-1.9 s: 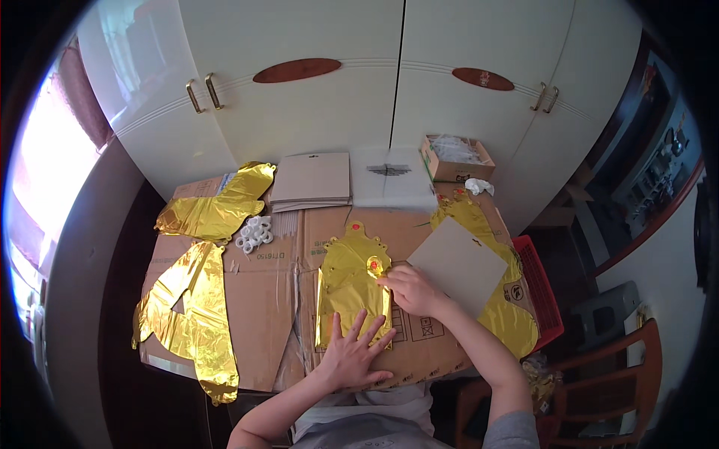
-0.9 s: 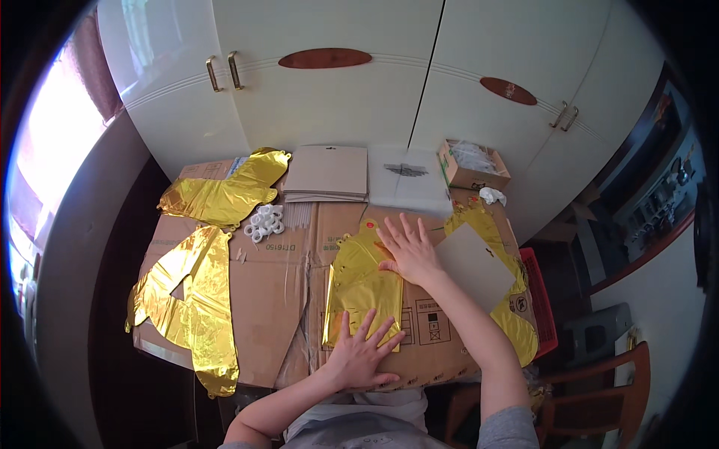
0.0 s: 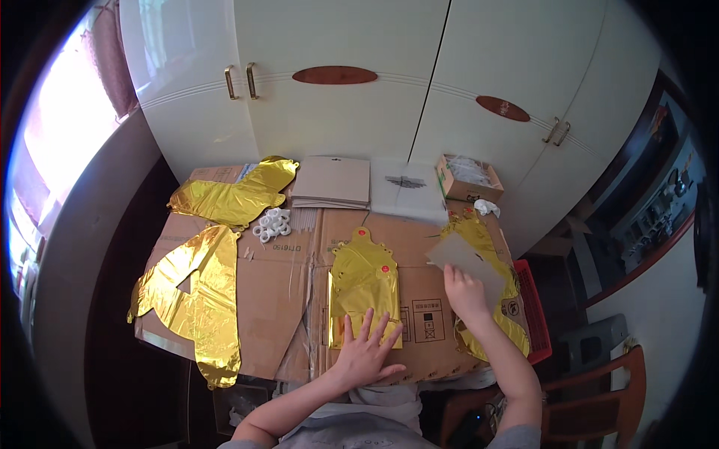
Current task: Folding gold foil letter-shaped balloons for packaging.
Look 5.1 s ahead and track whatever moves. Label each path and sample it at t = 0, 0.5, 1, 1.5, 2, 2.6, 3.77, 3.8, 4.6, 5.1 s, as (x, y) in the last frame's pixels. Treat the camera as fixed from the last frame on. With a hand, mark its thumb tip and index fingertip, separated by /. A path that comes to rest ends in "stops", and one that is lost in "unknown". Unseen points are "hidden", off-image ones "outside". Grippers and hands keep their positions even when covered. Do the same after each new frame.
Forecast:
gold foil letter balloon: (364, 292) (364, 278) (364, 278) (364, 278) (364, 278) (358, 269) (361, 270) (360, 269) (358, 279) (357, 314)
grey cardboard backing card: (466, 269) (369, 354) (363, 342) (362, 336) stops
left hand: (403, 367)/(398, 326) (327, 344)/(312, 305) (326, 333)/(322, 306) (331, 330)/(325, 305) (387, 373)/(394, 338) (391, 368)/(393, 331) (391, 367)/(394, 329) (391, 367)/(394, 329) (392, 365)/(395, 329) (393, 366)/(382, 322)
right hand: (452, 282)/(449, 262) (359, 402)/(350, 386) (400, 316)/(400, 297) (397, 310)/(393, 295) (397, 310)/(394, 296) (391, 281)/(390, 268) (374, 270)/(378, 260) (374, 268)/(378, 258) (383, 294)/(373, 283) (389, 315)/(377, 309)

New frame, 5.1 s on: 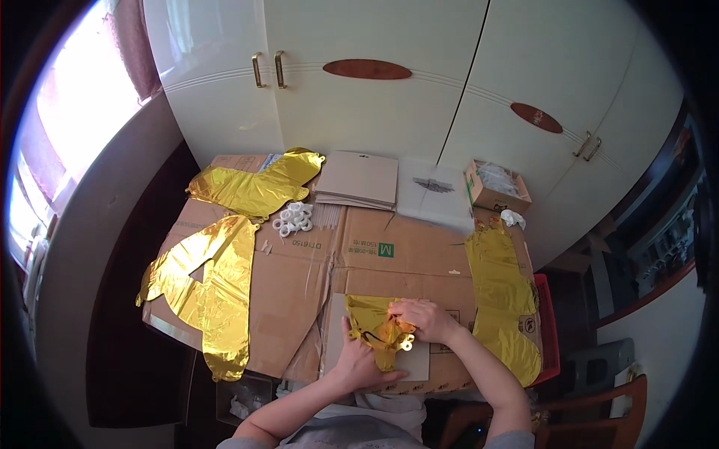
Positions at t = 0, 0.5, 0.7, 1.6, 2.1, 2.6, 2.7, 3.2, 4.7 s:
gold foil letter balloon: (376, 322) (384, 328) (388, 331) (380, 331) (383, 339) (386, 332) (385, 332) (388, 331) (382, 336)
left hand: (404, 374)/(398, 328) (374, 329)/(372, 305) (384, 326)/(381, 294) (370, 338)/(361, 295) (394, 329)/(411, 300) (395, 337)/(415, 318) (393, 337)/(413, 319) (393, 338)/(411, 312) (392, 329)/(413, 312)
right hand: (406, 322)/(395, 315) (406, 323)/(395, 313) (402, 325)/(393, 316) (398, 333)/(407, 298) (397, 336)/(410, 301) (407, 375)/(401, 363) (409, 374)/(403, 361) (417, 304)/(417, 297) (406, 375)/(400, 365)

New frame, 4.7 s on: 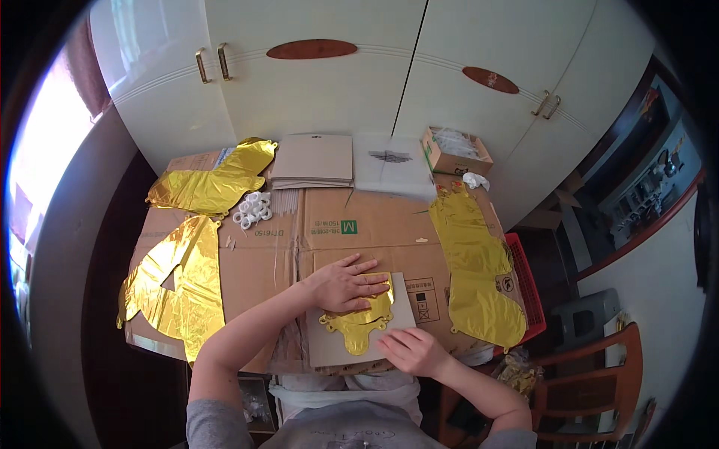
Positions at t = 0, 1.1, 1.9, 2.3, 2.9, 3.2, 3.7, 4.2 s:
grey cardboard backing card: (362, 323) (461, 282) stops
right hand: (390, 350)/(382, 342) (371, 340)/(375, 313) (356, 331)/(361, 307) (356, 324)/(361, 311) (356, 350)/(352, 314) (377, 348)/(363, 333) (371, 335)/(358, 314) (364, 337)/(354, 314)

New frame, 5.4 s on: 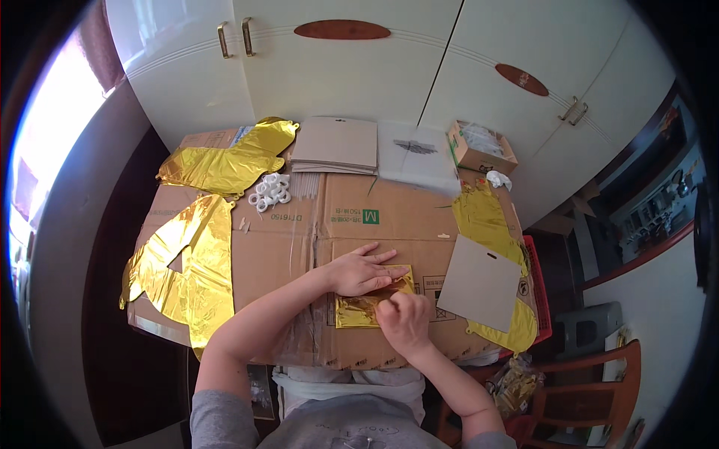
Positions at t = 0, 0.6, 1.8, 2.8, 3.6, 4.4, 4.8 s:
gold foil letter balloon: (370, 301) (373, 299) (378, 297) (373, 312) (381, 340) (347, 288) (325, 295)
grey cardboard backing card: (480, 283) (480, 283) (480, 283) (480, 283) (480, 283) (467, 292) (399, 310)
right hand: (380, 307)/(383, 300) (366, 323)/(366, 306) (399, 347)/(406, 323) (389, 352)/(394, 302) (420, 335)/(417, 331) (426, 329)/(449, 295) (368, 331)/(385, 299)

